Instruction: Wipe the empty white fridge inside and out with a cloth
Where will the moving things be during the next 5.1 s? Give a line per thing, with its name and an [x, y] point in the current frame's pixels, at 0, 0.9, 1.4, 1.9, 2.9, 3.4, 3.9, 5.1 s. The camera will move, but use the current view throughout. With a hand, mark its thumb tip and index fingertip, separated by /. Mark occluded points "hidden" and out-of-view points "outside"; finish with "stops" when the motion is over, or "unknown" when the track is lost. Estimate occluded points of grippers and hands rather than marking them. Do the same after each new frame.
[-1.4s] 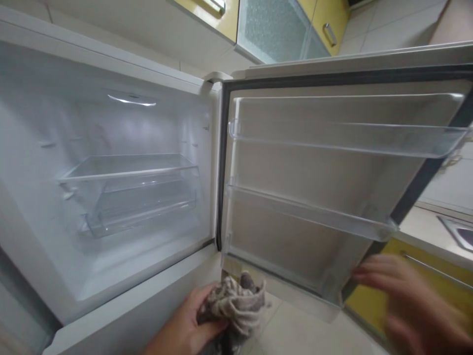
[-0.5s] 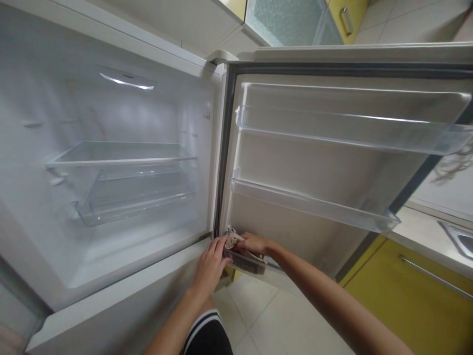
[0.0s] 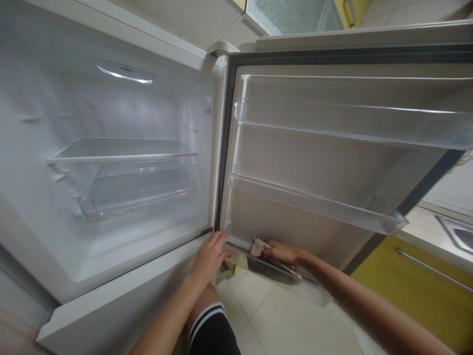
brown and beige patterned cloth: [268, 262] [239, 247] [266, 258] [277, 262] [259, 258] [247, 256] [247, 257] [272, 271]
left hand: [226, 252]/[230, 236] [235, 195]/[225, 175] stops
right hand: [262, 258]/[262, 262] [238, 244]/[232, 245] [262, 256]/[258, 259] [275, 256]/[276, 262] [272, 245]/[262, 242] [250, 268]/[249, 252] [243, 261]/[245, 249] [263, 269]/[267, 271]

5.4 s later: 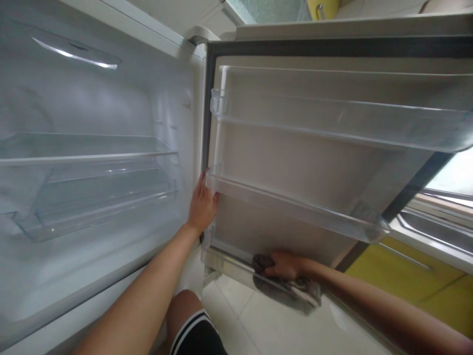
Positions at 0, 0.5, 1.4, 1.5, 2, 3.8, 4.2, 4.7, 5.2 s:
brown and beige patterned cloth: [282, 282] [268, 262] [277, 212] [263, 209] [224, 207] [328, 226] [360, 199] [374, 56] [249, 39]
white fridge door with clear shelves: [303, 176] [308, 186] [293, 165] [291, 165] [291, 168] [276, 170] [277, 172] [281, 175] [284, 180]
left hand: [217, 193]/[211, 173] [238, 288]/[233, 264] [230, 257]/[235, 251] [230, 256]/[235, 251] [229, 254]/[234, 250] [229, 255]/[236, 249] [229, 253]/[237, 246] [230, 250]/[238, 244] [227, 251]/[235, 247]
right hand: [262, 275]/[271, 275] [278, 263]/[260, 251] [277, 215]/[283, 202] [264, 215]/[267, 201] [229, 208]/[229, 193] [317, 226]/[325, 224] [355, 189]/[352, 191] [364, 44]/[357, 49] [226, 57]/[225, 42]

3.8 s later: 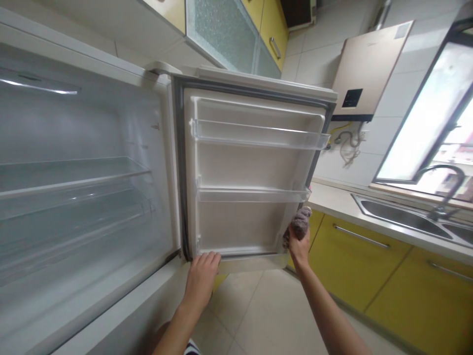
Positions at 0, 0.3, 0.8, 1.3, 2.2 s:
brown and beige patterned cloth: [299, 224] [318, 196] [302, 88] [205, 74] [336, 141]
white fridge door with clear shelves: [250, 177] [251, 179] [255, 182] [258, 187] [250, 185]
right hand: [289, 225]/[297, 223] [314, 188]/[313, 190] [294, 77]/[291, 80] [186, 86]/[184, 73] [323, 148]/[320, 144]

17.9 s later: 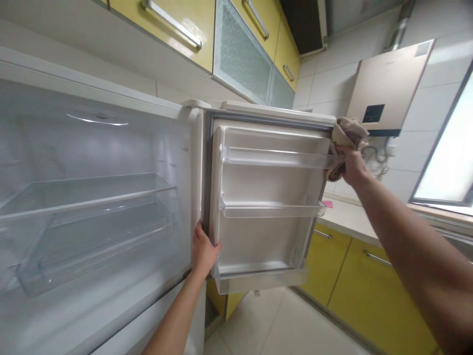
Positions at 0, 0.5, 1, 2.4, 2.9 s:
brown and beige patterned cloth: [346, 144] [249, 105] [274, 107] [250, 147] hidden
white fridge door with clear shelves: [266, 197] [265, 197] [273, 204] [276, 204] [267, 202]
right hand: [334, 149]/[328, 147] [243, 126]/[238, 105] [278, 129]/[272, 108] [236, 139]/[238, 141] unknown

